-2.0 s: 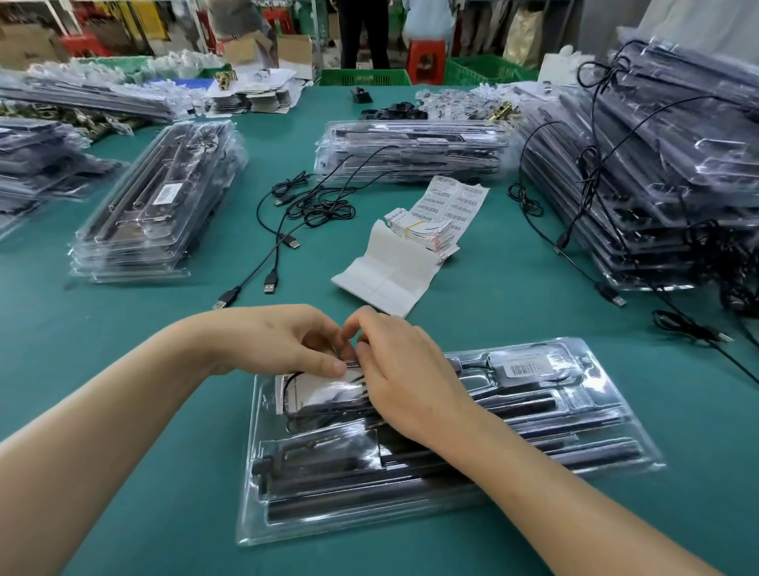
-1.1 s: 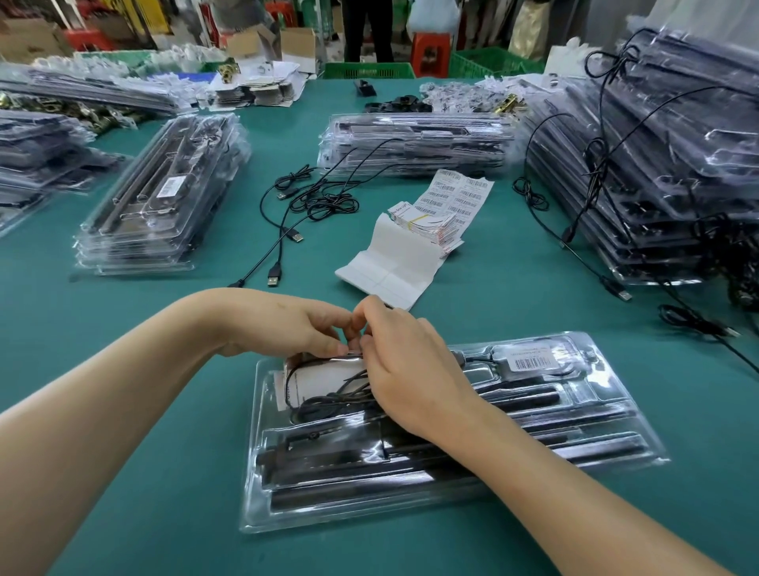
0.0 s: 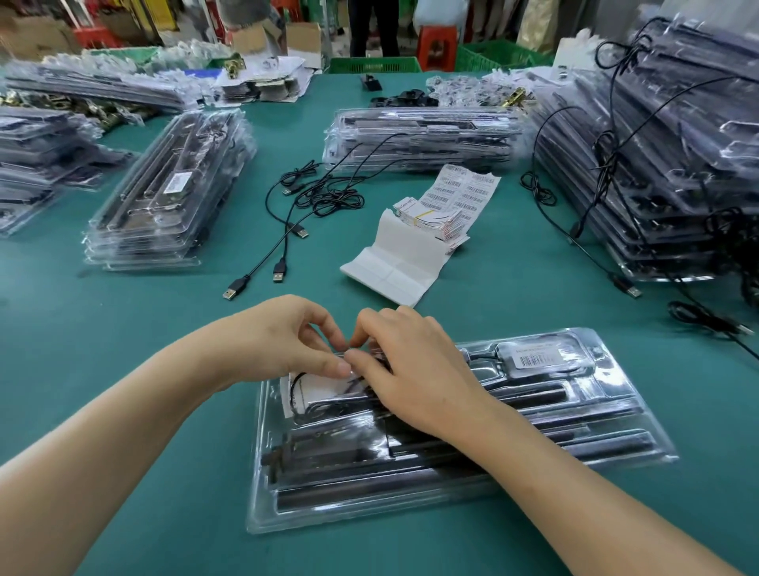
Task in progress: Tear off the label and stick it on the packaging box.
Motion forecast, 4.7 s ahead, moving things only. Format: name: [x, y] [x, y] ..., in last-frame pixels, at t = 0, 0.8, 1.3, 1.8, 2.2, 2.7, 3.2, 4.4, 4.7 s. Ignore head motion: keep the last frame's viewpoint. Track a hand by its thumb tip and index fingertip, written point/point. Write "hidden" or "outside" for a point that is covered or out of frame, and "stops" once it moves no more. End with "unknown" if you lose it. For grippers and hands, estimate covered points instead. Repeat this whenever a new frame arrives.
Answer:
clear blister pack with barcode label: [454, 428] [455, 428] [454, 428] [450, 429] [451, 430] [454, 433] [452, 435] [453, 454] [453, 454]
left hand: [354, 372]/[344, 352] [237, 371]/[258, 375] [223, 421]/[261, 377] [244, 421]/[283, 383] [268, 397]/[275, 368] [302, 404]/[306, 355] [352, 410]/[347, 342] [389, 364]/[392, 374] [385, 356]/[387, 377]
right hand: [342, 349]/[357, 349] [349, 347]/[352, 357] [351, 345]/[352, 353] [345, 348]/[352, 355] [337, 361]/[351, 353] [335, 363]/[353, 359] [338, 361]/[355, 353] [402, 344]/[413, 360] [402, 346]/[414, 359]

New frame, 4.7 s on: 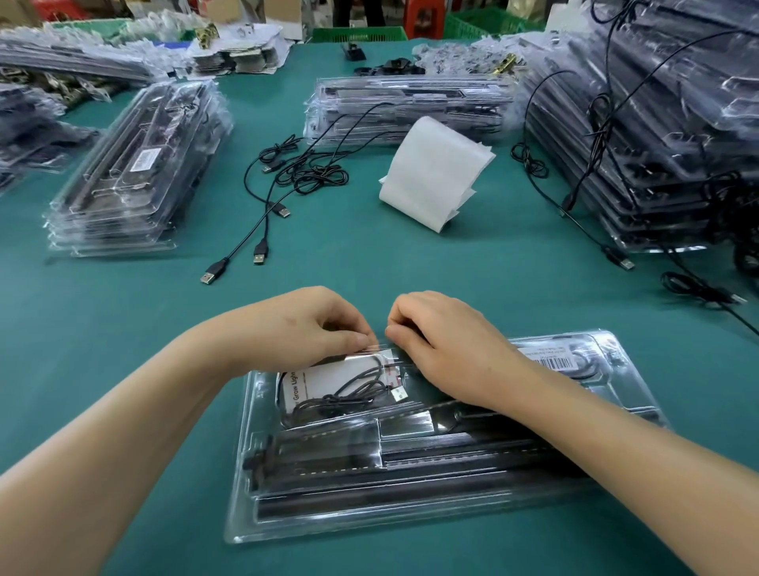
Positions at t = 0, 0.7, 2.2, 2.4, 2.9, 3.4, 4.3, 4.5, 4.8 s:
clear blister pack with barcode label: [444, 433] [453, 440] [469, 433] [473, 432] [473, 434] [472, 450] [480, 382] [478, 379] [448, 367]
left hand: [372, 337]/[375, 358] [336, 356]/[336, 363] [272, 411]/[275, 394] [277, 420]/[275, 395] [288, 437]/[288, 379] [283, 453]/[284, 388] [283, 316]/[294, 310] [279, 324]/[282, 319] [248, 320]/[255, 319]
right hand: [389, 325]/[401, 338] [393, 324]/[405, 338] [289, 436]/[303, 373] [287, 428]/[302, 370] [307, 391]/[356, 369] [311, 401]/[344, 372] [315, 317]/[356, 322] [323, 284]/[361, 308] [412, 300]/[417, 311]

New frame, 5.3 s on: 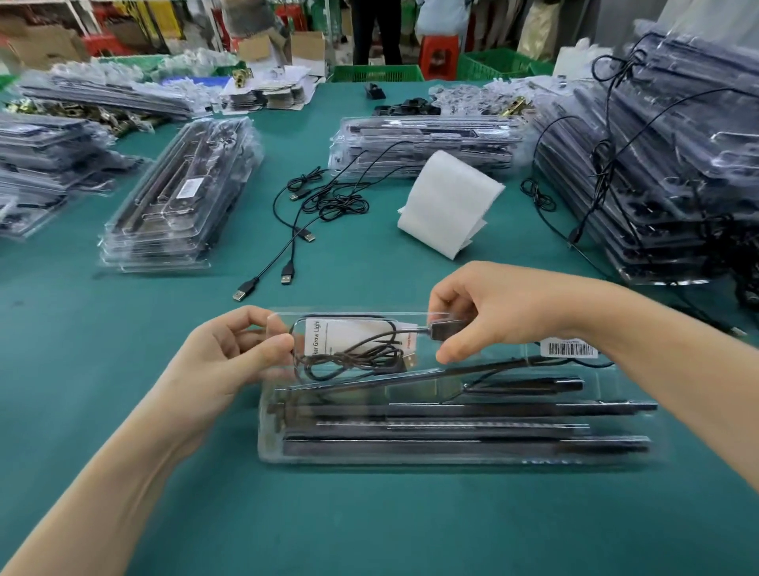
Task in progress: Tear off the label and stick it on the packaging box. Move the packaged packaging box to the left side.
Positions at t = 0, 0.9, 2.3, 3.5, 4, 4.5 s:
clear blister pack with barcode label: [458, 387] [472, 384] [420, 379] hidden hidden [197, 153]
left hand: [287, 343]/[283, 339] [290, 340]/[301, 324] [270, 274]/[295, 313] [260, 264]/[277, 260] [263, 262]/[280, 257] [266, 258]/[277, 253]
right hand: [435, 360]/[437, 338] [352, 310]/[366, 320] [488, 353]/[491, 351] unknown

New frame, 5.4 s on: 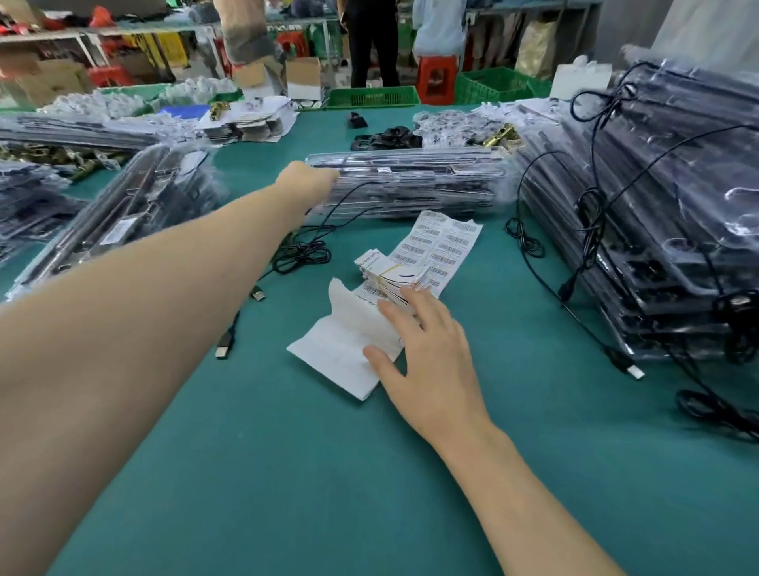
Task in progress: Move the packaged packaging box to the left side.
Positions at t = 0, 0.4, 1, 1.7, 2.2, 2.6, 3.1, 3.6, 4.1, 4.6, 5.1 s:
clear blister pack with black lamp rods: [407, 164] [407, 162] [401, 147] [336, 60] [403, 243] [395, 287] [390, 317] [397, 314] [433, 326] [441, 407] [465, 455]
black bundled USB cable: [296, 253] [296, 253] [302, 245] [300, 221] [317, 373] [313, 404] [310, 428] [302, 429] [203, 485] [249, 549] [318, 491]
left hand: [337, 171]/[324, 176] [321, 154]/[306, 159] [326, 145]/[318, 152] [212, 101]/[215, 93] [213, 320]/[228, 306] [202, 372]/[236, 332] [223, 388]/[242, 361] [324, 505]/[310, 357] [250, 506]/[229, 518] outside outside/[310, 485]
right hand: [369, 343]/[381, 298] [364, 347]/[379, 301] [362, 354]/[378, 303] [355, 364]/[374, 302] [380, 318]/[411, 306] [403, 329]/[408, 338] [395, 358]/[396, 331] [479, 359]/[440, 341] [479, 349]/[449, 346] [465, 432]/[445, 431] [358, 536]/[350, 496]

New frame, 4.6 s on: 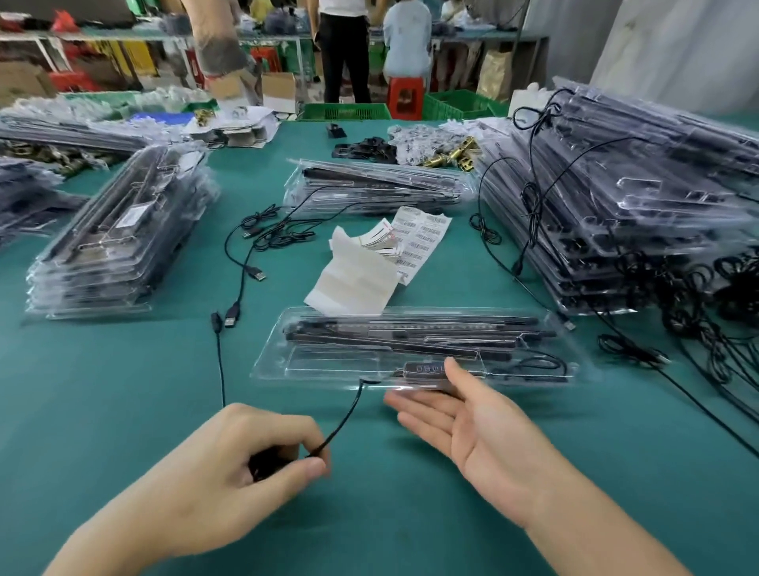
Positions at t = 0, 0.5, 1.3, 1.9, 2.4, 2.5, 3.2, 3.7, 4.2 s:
clear blister pack with black lamp rods: [421, 348] [440, 358] [434, 359] stops
black bundled USB cable: [270, 461] [329, 407] [320, 270] [278, 308] [277, 356] [271, 382] [316, 389] [317, 442] [333, 400]
left hand: [322, 463]/[317, 476] [321, 412]/[332, 375] [339, 290]/[310, 237] [282, 294]/[272, 289] [261, 305]/[255, 290] [263, 313]/[269, 288] [302, 372]/[314, 414] [337, 413]/[322, 427] [329, 389]/[320, 392]
right hand: [440, 359]/[424, 366] [364, 422]/[355, 403] [352, 394]/[331, 396] [338, 415]/[331, 395] [348, 403]/[350, 425] [344, 403]/[345, 421] [357, 390]/[358, 400] [363, 383]/[363, 401] [334, 430]/[362, 418]

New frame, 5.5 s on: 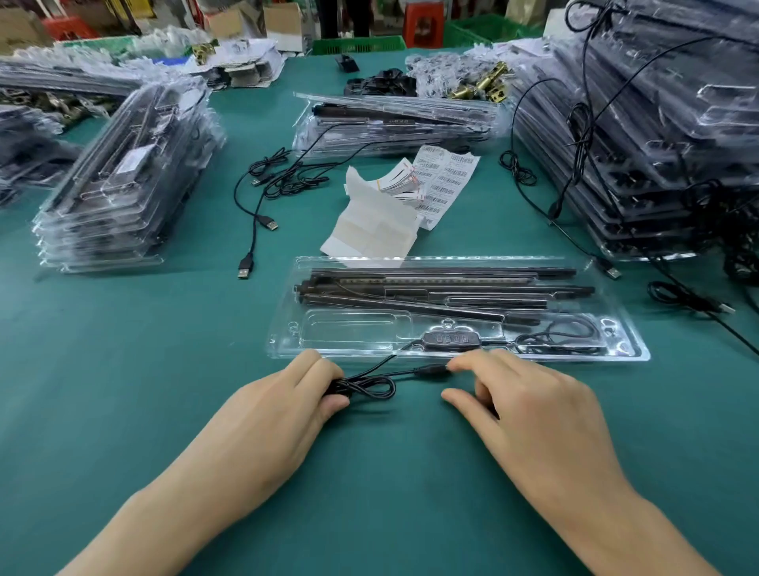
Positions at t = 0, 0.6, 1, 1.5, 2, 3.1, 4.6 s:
black bundled USB cable: [362, 386] [357, 397] [342, 414] [359, 395] [349, 394] [329, 380] [341, 406]
left hand: [344, 397]/[339, 391] [345, 404]/[349, 380] [342, 433]/[345, 391] [345, 408]/[338, 399] [360, 412]/[324, 398] [298, 406]/[291, 354] [329, 409]/[331, 389]
right hand: [447, 406]/[454, 379] [432, 380]/[434, 381] [396, 375]/[403, 380] [371, 402]/[371, 371] [359, 398]/[366, 370] [370, 381]/[382, 386] [351, 411]/[355, 387]

